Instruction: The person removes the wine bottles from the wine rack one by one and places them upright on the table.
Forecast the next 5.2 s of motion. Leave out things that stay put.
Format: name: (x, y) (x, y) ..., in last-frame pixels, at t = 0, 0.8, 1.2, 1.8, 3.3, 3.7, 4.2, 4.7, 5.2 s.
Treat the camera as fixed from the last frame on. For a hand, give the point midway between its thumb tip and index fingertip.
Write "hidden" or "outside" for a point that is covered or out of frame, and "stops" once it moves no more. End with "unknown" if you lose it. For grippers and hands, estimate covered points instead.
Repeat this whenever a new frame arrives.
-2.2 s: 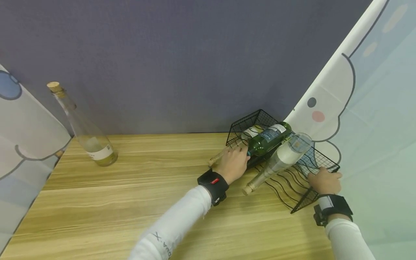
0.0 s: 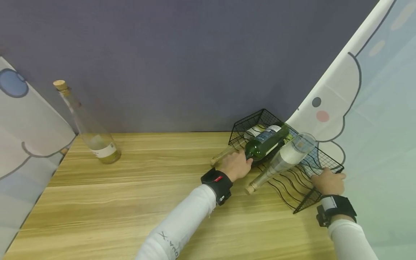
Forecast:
green wine bottle with cream label: (264, 144) (263, 146) (262, 145) (260, 148) (249, 143) (239, 140) (233, 142) (221, 136) (204, 134)
left hand: (248, 157) (246, 165) (246, 162) (243, 166) (226, 167) (213, 168) (207, 169) (194, 165) (182, 158)

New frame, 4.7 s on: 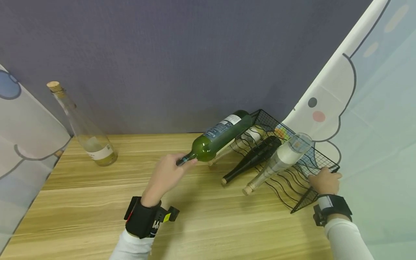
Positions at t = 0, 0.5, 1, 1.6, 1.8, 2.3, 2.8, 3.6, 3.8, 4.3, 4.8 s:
green wine bottle with cream label: (219, 137) (202, 135) (191, 138) (183, 141) (182, 142) (180, 145) (180, 149) (179, 151) (179, 151) (175, 146) (175, 144)
left hand: (192, 166) (179, 160) (171, 160) (164, 158) (164, 161) (163, 162) (162, 170) (157, 175) (156, 175) (152, 156) (149, 143)

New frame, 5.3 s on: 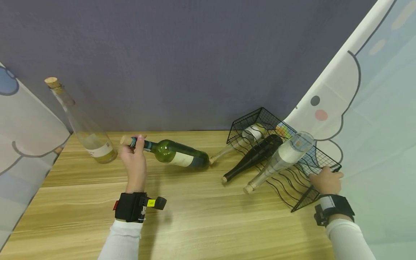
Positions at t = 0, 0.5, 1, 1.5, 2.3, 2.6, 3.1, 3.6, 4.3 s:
left hand: (136, 136) (140, 141) (154, 145) (186, 154) (188, 156) (184, 149) (178, 144) (179, 140) (181, 137)

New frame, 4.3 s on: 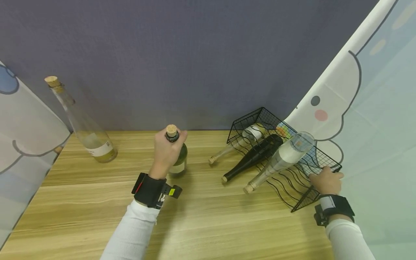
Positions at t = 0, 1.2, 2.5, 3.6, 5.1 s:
green wine bottle with cream label: (177, 155) (175, 155) (173, 156) (165, 156) (133, 153)
left hand: (182, 137) (180, 129) (176, 137) (165, 136) (124, 130)

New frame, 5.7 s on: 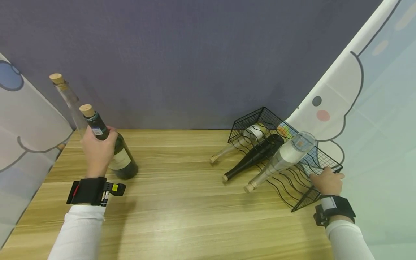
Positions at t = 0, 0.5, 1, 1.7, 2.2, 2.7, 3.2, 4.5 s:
green wine bottle with cream label: (117, 151) (104, 151) (97, 150) (88, 149) (85, 149) stops
left hand: (105, 129) (87, 128) (77, 127) (66, 122) (63, 123) (62, 120) (19, 101) (201, 125)

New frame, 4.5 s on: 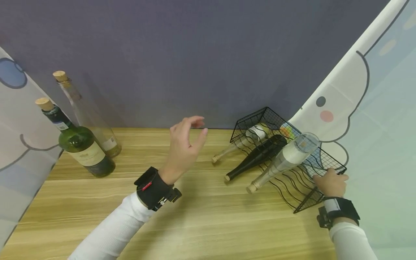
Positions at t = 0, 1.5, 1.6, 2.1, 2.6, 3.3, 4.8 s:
left hand: (204, 124) (274, 171) (274, 169) (266, 168) (266, 175) (267, 178) (262, 182)

